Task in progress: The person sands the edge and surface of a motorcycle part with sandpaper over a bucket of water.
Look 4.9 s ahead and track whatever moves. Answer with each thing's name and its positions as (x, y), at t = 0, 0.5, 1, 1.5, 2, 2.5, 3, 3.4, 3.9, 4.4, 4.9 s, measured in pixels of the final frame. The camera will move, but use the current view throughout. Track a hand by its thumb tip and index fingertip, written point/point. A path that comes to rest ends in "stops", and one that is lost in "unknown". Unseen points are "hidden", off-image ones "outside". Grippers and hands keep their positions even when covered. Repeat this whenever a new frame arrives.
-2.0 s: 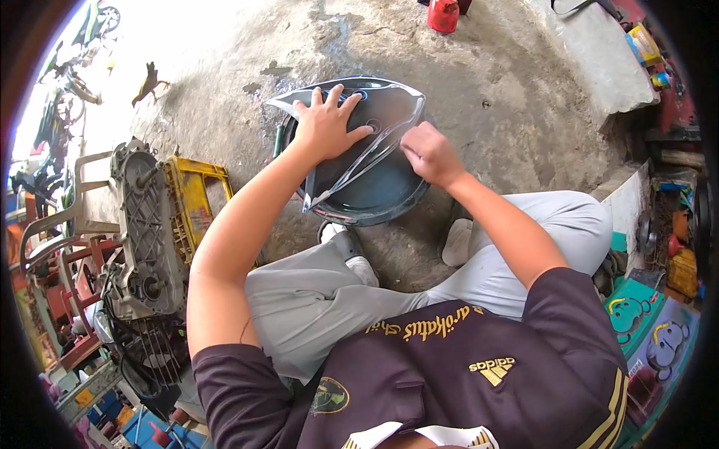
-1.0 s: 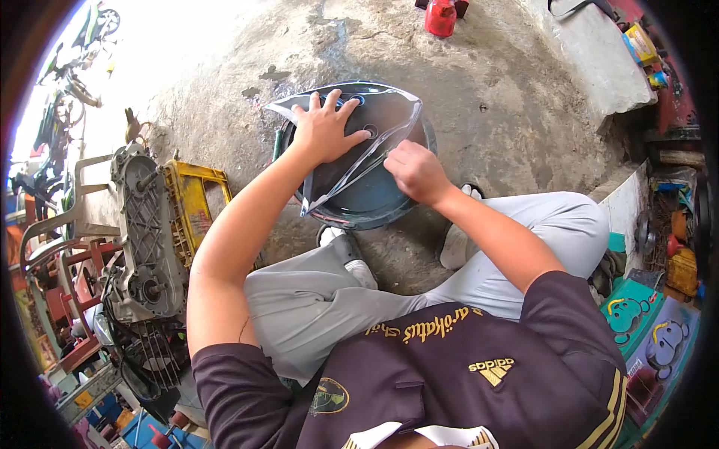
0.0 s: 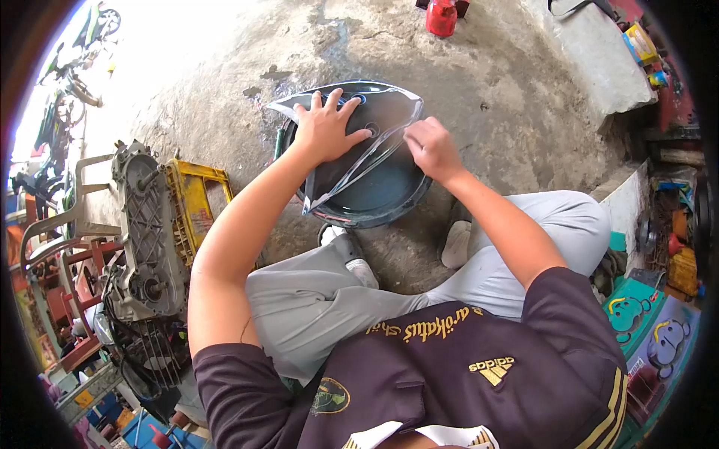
small piece of sandpaper: (404, 136) (405, 134) (405, 133) (405, 131) (408, 130) (397, 147) (386, 160) (391, 155) (398, 145) (405, 136) (407, 135)
right hand: (409, 138)/(409, 137) (405, 148)/(405, 146) (396, 156)/(396, 157) (408, 137)/(408, 137) (412, 131)/(413, 131) (401, 148)/(402, 147) (397, 160)/(398, 159) (399, 152)/(401, 152) (405, 140)/(406, 140) (409, 139)/(412, 137) (398, 157)/(398, 154)

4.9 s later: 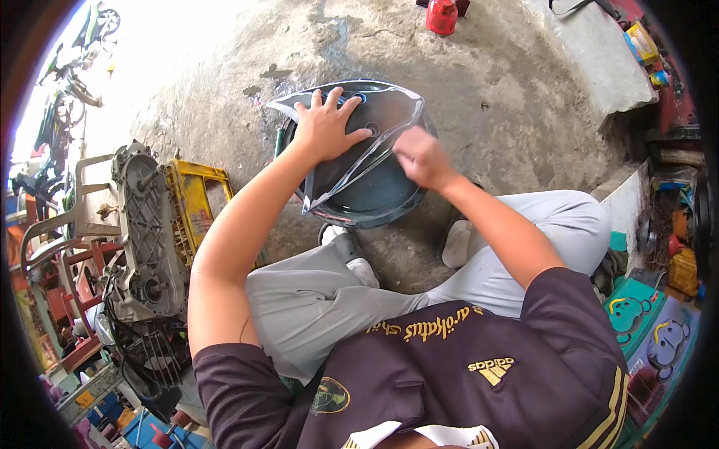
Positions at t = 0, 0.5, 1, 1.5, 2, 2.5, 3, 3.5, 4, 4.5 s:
small piece of sandpaper: (407, 135) (409, 134) (390, 154) (389, 155) (388, 157) (387, 158) (411, 131) (412, 129) stops
right hand: (399, 156)/(399, 153) (414, 136)/(415, 135) (398, 155)/(397, 153) (404, 142)/(405, 143) (408, 137)/(408, 136) (394, 163)/(394, 162) (413, 134)/(414, 133) (403, 150)/(401, 149) (400, 157)/(398, 159) (418, 129)/(418, 129)

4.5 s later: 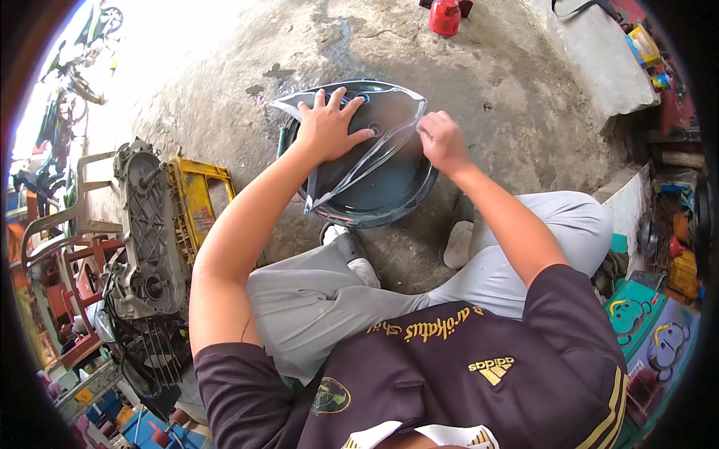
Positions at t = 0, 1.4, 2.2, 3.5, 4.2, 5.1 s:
right hand: (421, 129)/(420, 129) (396, 162)/(397, 162) (402, 162)/(403, 163) (406, 148)/(407, 148) (402, 152)/(399, 152) (407, 142)/(408, 141)

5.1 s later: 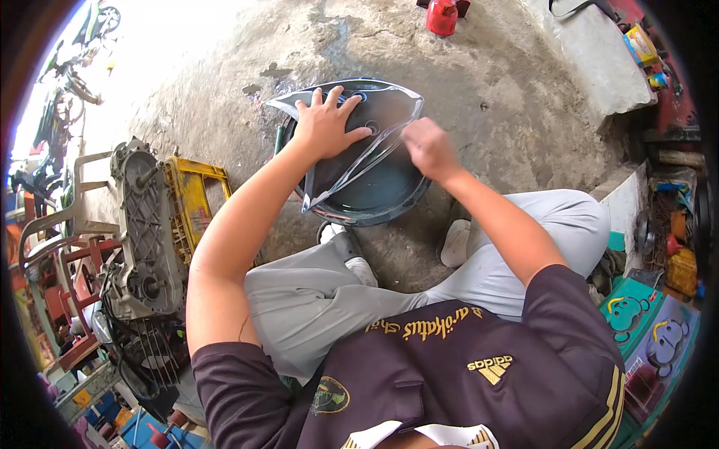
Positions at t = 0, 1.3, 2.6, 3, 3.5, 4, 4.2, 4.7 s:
black and silver motorcycle panel: (361, 130) (347, 141) (359, 142) (362, 138) (352, 139) (350, 142) stops
small piece of sandpaper: hidden (413, 121) (409, 81) (432, 79) (415, 96) hidden hidden hidden
left hand: (367, 133)/(356, 97) (313, 152)/(310, 102) (323, 164)/(306, 122) (336, 136)/(322, 94) (357, 127)/(354, 89) (358, 134)/(354, 87) unknown
right hand: (405, 140)/(405, 140) (416, 120)/(418, 114) (419, 82)/(418, 74) (442, 82)/(436, 72) (422, 94)/(407, 90) (408, 137)/(397, 135) (405, 142)/(394, 141) (405, 142)/(392, 136)

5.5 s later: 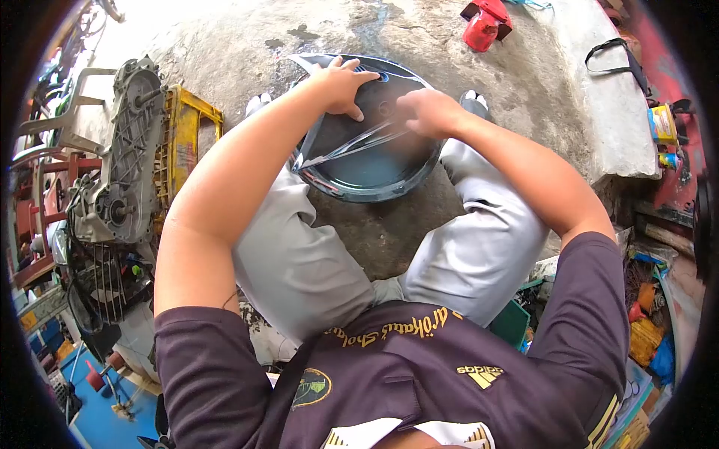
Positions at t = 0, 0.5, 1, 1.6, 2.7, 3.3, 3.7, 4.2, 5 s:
small piece of sandpaper: hidden hidden hidden hidden hidden (398, 127) (402, 128) (412, 129) (451, 74)
left hand: (352, 119)/(379, 76) (352, 120)/(377, 76) (353, 120)/(377, 76) (354, 119)/(377, 76) (355, 118)/(378, 75) (354, 121)/(371, 77) (352, 120)/(370, 74) (353, 120)/(381, 75) (376, 123)/(380, 77)
right hand: (408, 124)/(402, 114) (410, 129)/(404, 120) (405, 130)/(399, 122) (406, 128)/(397, 123) (410, 128)/(397, 124) (409, 124)/(400, 118) (409, 126)/(403, 122) (421, 129)/(413, 121) (455, 76)/(457, 70)

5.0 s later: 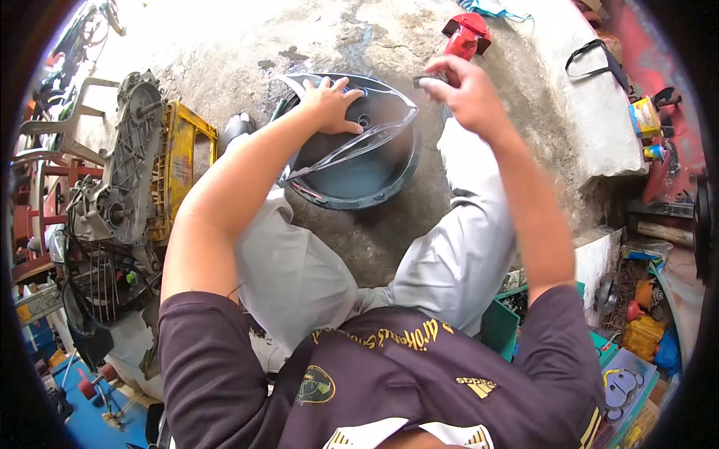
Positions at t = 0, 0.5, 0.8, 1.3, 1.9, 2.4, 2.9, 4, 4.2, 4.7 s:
small piece of sandpaper: (419, 82) (383, 145) (377, 146) hidden hidden hidden hidden hidden hidden hidden
left hand: (357, 135)/(361, 93) (342, 147)/(363, 90) stops
right hand: (422, 83)/(425, 78) (381, 139)/(381, 143) (378, 141)/(370, 146) (380, 143)/(367, 150) (380, 143)/(365, 152) (387, 138)/(373, 145) (375, 141)/(358, 153) (380, 142)/(361, 150) (396, 134)/(377, 140) (391, 136)/(374, 145)

